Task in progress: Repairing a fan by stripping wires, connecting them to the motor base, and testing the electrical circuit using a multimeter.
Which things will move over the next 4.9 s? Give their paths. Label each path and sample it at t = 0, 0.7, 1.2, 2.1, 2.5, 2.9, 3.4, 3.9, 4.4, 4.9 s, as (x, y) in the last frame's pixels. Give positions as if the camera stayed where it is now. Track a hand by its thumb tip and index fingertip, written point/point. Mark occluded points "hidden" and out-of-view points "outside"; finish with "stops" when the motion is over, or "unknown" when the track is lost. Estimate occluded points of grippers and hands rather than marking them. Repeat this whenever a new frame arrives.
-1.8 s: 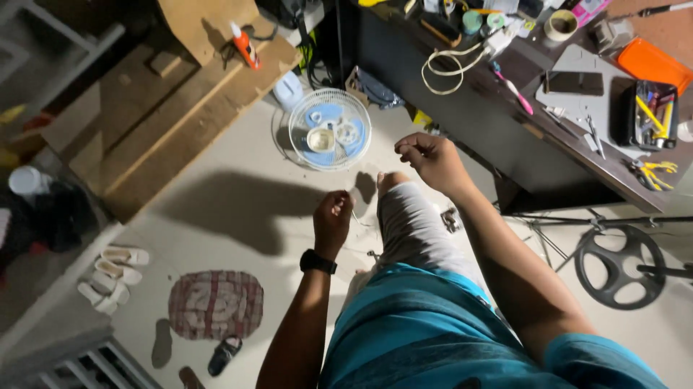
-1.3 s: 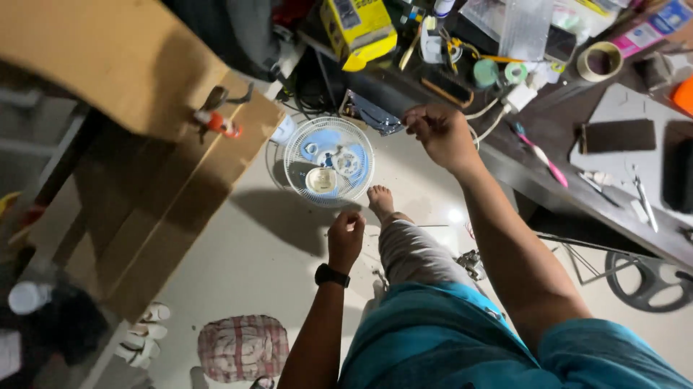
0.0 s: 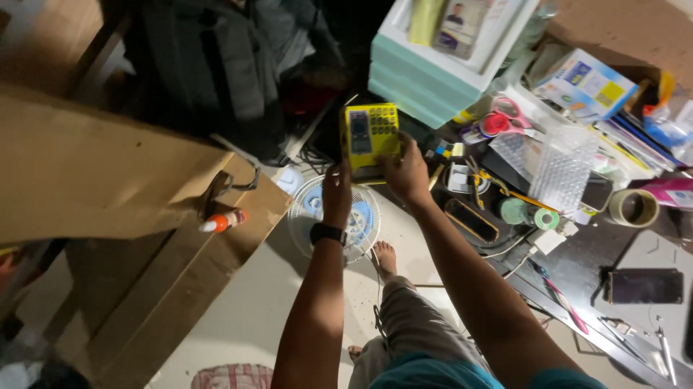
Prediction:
yellow multimeter box: (371, 140) (345, 141) (354, 147) (354, 147) (351, 150) (324, 175) (312, 164) stops
mint green plastic drawer: (406, 115) (406, 115) (406, 115) (410, 100) (402, 109) (388, 130) (374, 135) (370, 139) (376, 133) (376, 133)
left hand: (349, 165)/(343, 163) (328, 147)/(294, 146) (482, 44)/(455, 13) (360, 87)/(320, 69) (361, 157)/(316, 136) (338, 175)/(324, 178) (322, 163)/(314, 165) (312, 161)/(304, 163) (315, 161)/(307, 162) (320, 162)/(316, 162)
right hand: (378, 157)/(396, 136) (405, 119)/(406, 117) (407, 113)/(401, 114) (408, 112)/(402, 111) (397, 119)/(393, 120) (387, 141)/(381, 145) (375, 154)/(376, 159) (389, 154)/(377, 167) (376, 177)/(371, 184) (365, 148)/(367, 138)

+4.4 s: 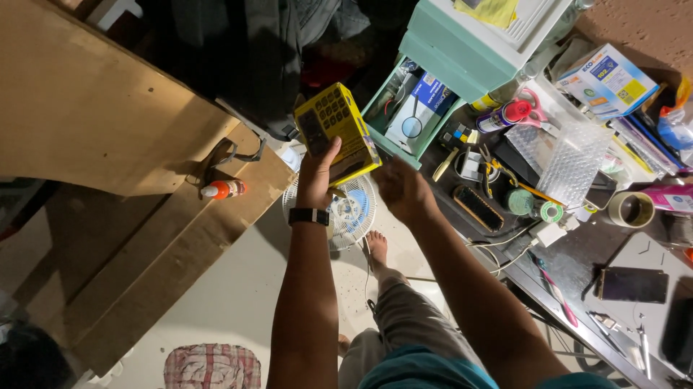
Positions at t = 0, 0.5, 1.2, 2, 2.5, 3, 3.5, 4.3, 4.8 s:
yellow multimeter box: (337, 134) (341, 135) (338, 139) (343, 146) (327, 148) (328, 154) (328, 156) (248, 232) (225, 225)
blue and white magnifying glass box: (419, 112) (428, 95) (428, 93) (422, 123) (403, 136) (406, 146) (419, 148) (464, 117) (485, 146)
left hand: (343, 133)/(330, 135) (348, 135)/(339, 136) (345, 139)/(336, 139) (352, 141)/(334, 142) (337, 157)/(322, 154) (336, 165)/(321, 158) (334, 160)/(321, 155) (266, 228)/(273, 226) (262, 228)/(266, 228)
right hand: (397, 158)/(391, 165) (390, 127)/(391, 118) (413, 124)/(410, 115) (370, 106)/(391, 112) (349, 168)/(382, 173) (350, 180)/(380, 177) (359, 177)/(395, 184) (421, 163)/(448, 163) (435, 144)/(468, 155)

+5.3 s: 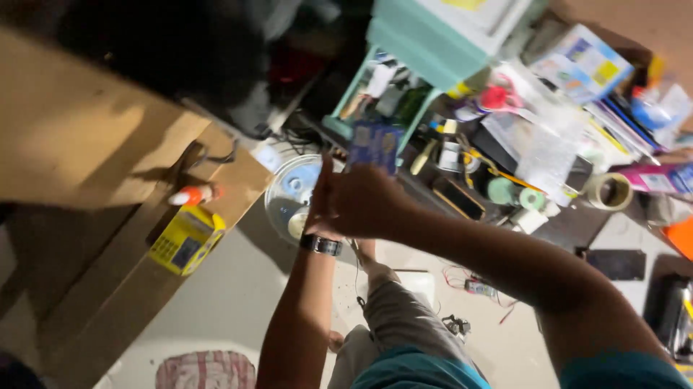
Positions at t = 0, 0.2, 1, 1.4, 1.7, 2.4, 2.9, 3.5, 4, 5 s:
blue and white magnifying glass box: (370, 160) (369, 150) (319, 162) (333, 151) (338, 158) (339, 155) (335, 155) (336, 156) (331, 160) (334, 162)
left hand: (327, 162)/(360, 154) (329, 155)/(357, 144) (291, 161)/(322, 135) (309, 150)/(341, 127) (310, 146)/(341, 125) (313, 146)/(343, 126) (314, 143)/(346, 129) (319, 140)/(344, 133) (317, 149)/(346, 135) (321, 154)/(346, 143)
right hand: (327, 220)/(346, 209) (324, 222)/(333, 184) (408, 71)/(392, 57) (383, 96)/(378, 71) (406, 100)/(395, 89) (409, 119)/(402, 118) (409, 98)/(414, 90) (380, 101)/(372, 94) (384, 90)/(379, 73) (380, 90)/(397, 57)

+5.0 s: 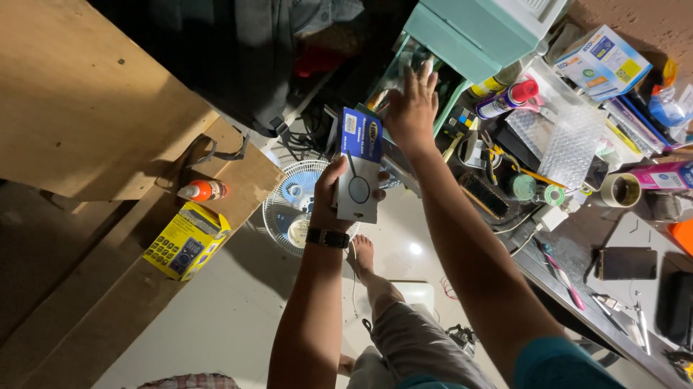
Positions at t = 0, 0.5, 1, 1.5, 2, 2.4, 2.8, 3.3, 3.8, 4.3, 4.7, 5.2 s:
mint green plastic drawer: (409, 95) (409, 95) (409, 95) (400, 108) (396, 100) (399, 100) (413, 85) (423, 76) hidden hidden hidden hidden
blue and white magnifying glass box: (360, 165) (393, 136) (427, 97) (417, 94) (411, 94) (415, 96) (427, 81) hidden hidden hidden hidden hidden
mint green plastic drawer: (476, 24) (476, 24) (476, 24) (476, 24) (476, 24) (476, 24) (476, 24) (449, 41) (430, 64) (412, 76) (399, 73) (407, 72)
left hand: (343, 159)/(365, 148) (388, 137)/(383, 136) (394, 111)/(389, 88) (385, 126)/(348, 119) (379, 109)/(349, 120) (363, 104)/(366, 114) (388, 69)/(380, 82) (434, 44)/(421, 56) (426, 67)/(404, 72) (402, 94)/(385, 91) (399, 90)/(384, 93) (405, 95)/(382, 93)
right hand: (393, 96)/(408, 64) (424, 151)/(407, 146) (415, 113)/(426, 111) (428, 143)/(429, 128) (393, 131)/(409, 137) (395, 128)/(398, 126) (429, 149)/(424, 142) (461, 114)/(458, 110) (463, 120)/(456, 128) (449, 88)/(450, 86) (391, 64)/(393, 58) (488, 68)/(475, 81)

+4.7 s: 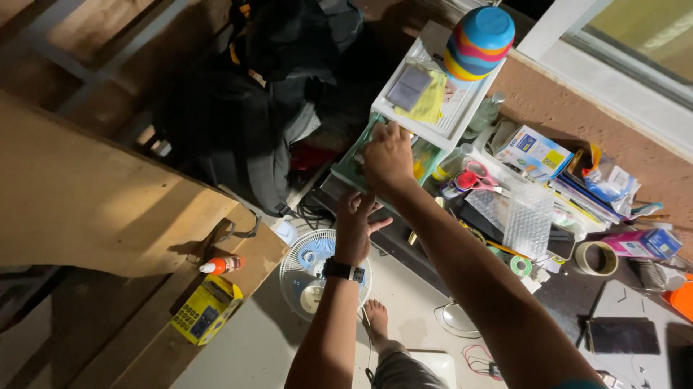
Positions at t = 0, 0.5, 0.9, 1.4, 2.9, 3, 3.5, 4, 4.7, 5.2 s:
mint green plastic drawer: (381, 165) (388, 164) (398, 154) (393, 131) hidden hidden hidden hidden hidden hidden
white electrical plug: hidden (436, 166) (469, 191) (468, 198) outside outside outside outside outside outside
left hand: (374, 186)/(366, 185) (380, 189)/(365, 184) (394, 163)/(385, 160) (387, 131)/(378, 140) (416, 388)/(414, 387) outside outside outside outside outside
right hand: (373, 159)/(375, 154) (448, 166)/(439, 176) (481, 192)/(464, 193) (475, 204)/(469, 205) outside outside outside outside outside outside

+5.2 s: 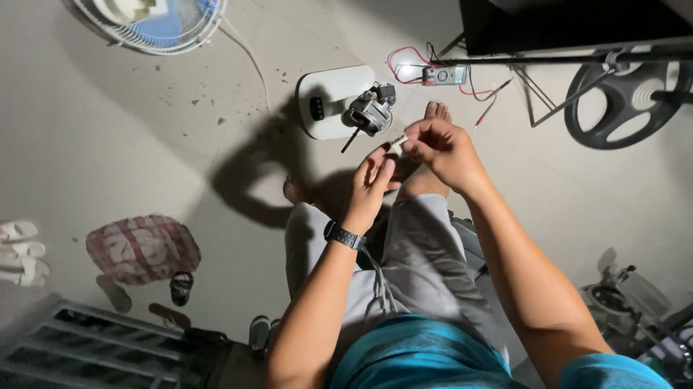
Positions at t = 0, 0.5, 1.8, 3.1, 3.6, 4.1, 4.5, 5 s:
white electrical plug: (397, 146) (389, 99) (391, 123) (382, 62) (388, 48) (374, 43) (367, 51) (358, 52)
left hand: (392, 160)/(388, 146) (394, 109)/(390, 92) (403, 121)/(394, 104) (373, 48)/(380, 38) (383, 49)/(386, 28) (363, 51)/(371, 28) (356, 59)/(364, 33) (349, 60)/(356, 35)
right hand: (408, 144)/(409, 135) (395, 104)/(398, 96) (406, 141)/(401, 130) (402, 65)/(398, 54) (431, 52)/(425, 47) outside outside outside

